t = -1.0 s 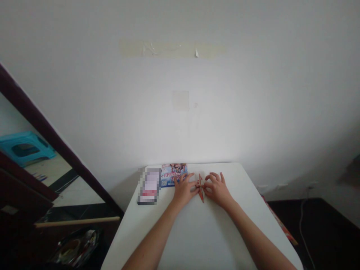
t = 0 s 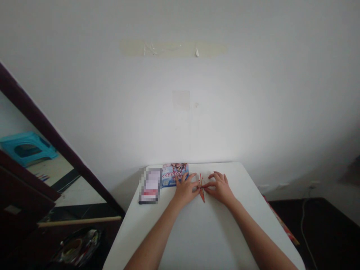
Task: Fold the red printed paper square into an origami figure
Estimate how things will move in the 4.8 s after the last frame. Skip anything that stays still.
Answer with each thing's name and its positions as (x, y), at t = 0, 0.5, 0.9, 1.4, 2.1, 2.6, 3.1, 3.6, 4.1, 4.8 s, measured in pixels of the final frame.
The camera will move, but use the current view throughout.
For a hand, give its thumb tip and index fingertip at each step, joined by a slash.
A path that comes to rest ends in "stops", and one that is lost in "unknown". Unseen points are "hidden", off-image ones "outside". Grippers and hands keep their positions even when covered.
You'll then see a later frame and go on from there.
red printed origami paper: (201, 188) (201, 188) (201, 188) (201, 188) (201, 189) (201, 189) (202, 188) (209, 178) (206, 180) (202, 183)
left hand: (200, 190)/(201, 188) (199, 191)/(200, 187) (197, 191)/(199, 187) (197, 189)/(196, 189) (197, 187)/(196, 180) (197, 188)/(197, 186) (197, 185)/(196, 185) (194, 183)/(194, 178) (193, 182)/(193, 178) (199, 186)/(200, 182)
right hand: (206, 189)/(203, 188) (206, 188)/(207, 187) (206, 189)/(209, 189) (207, 188)/(209, 188) (207, 188)/(206, 183) (207, 188)/(206, 184) (206, 185)/(207, 184) (215, 177)/(214, 176) (208, 184)/(207, 185) (208, 186)/(202, 185)

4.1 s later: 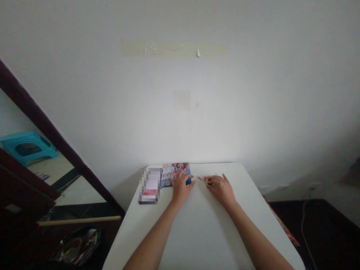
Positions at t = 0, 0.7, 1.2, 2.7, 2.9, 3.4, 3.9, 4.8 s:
red printed origami paper: (206, 181) (202, 184) (202, 189) stops
left hand: (193, 182)/(193, 178) (199, 186)/(200, 183) (199, 187)/(200, 182) (202, 188)/(200, 175) (202, 188)/(199, 175) unknown
right hand: (208, 185)/(207, 185) (208, 187)/(203, 185) (205, 188)/(202, 186) (204, 187)/(202, 179) (203, 187)/(202, 177) (206, 189)/(207, 190) (206, 188)/(204, 183) (205, 190)/(202, 184)

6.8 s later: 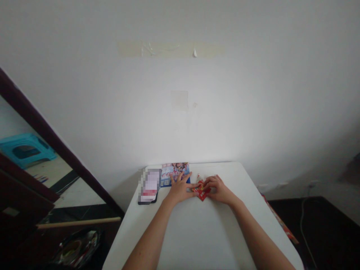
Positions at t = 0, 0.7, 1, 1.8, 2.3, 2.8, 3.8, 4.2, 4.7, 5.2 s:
left hand: (199, 195)/(199, 186) (198, 192)/(199, 186) (199, 191)/(199, 186) (198, 187)/(198, 187) (199, 193)/(199, 185) (197, 189)/(197, 187) (196, 184)/(196, 185) stops
right hand: (206, 195)/(203, 192) (206, 195)/(204, 193) (205, 194)/(204, 193) (204, 192)/(203, 192) (205, 187)/(204, 188) (205, 190)/(202, 186) (205, 184)/(203, 182) (203, 182)/(204, 182) stops

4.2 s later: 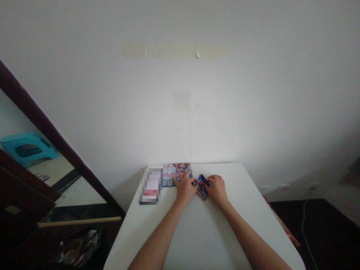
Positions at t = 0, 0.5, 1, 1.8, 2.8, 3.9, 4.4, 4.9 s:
left hand: (198, 184)/(197, 184) (198, 184)/(198, 183) (199, 185)/(198, 183) (198, 186)/(197, 185) (197, 185)/(198, 183) (197, 187)/(197, 183) (198, 189)/(197, 183) (202, 194)/(198, 182)

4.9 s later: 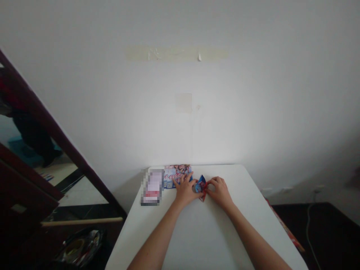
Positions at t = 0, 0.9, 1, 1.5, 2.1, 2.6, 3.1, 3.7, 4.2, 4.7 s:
left hand: (203, 196)/(199, 184) (202, 197)/(198, 184) (202, 197)/(198, 184) (203, 198)/(198, 185) (202, 197)/(198, 185) (203, 197)/(199, 185) (203, 197)/(198, 184) (203, 193)/(199, 188) (201, 189)/(199, 188) (201, 188)/(199, 188)

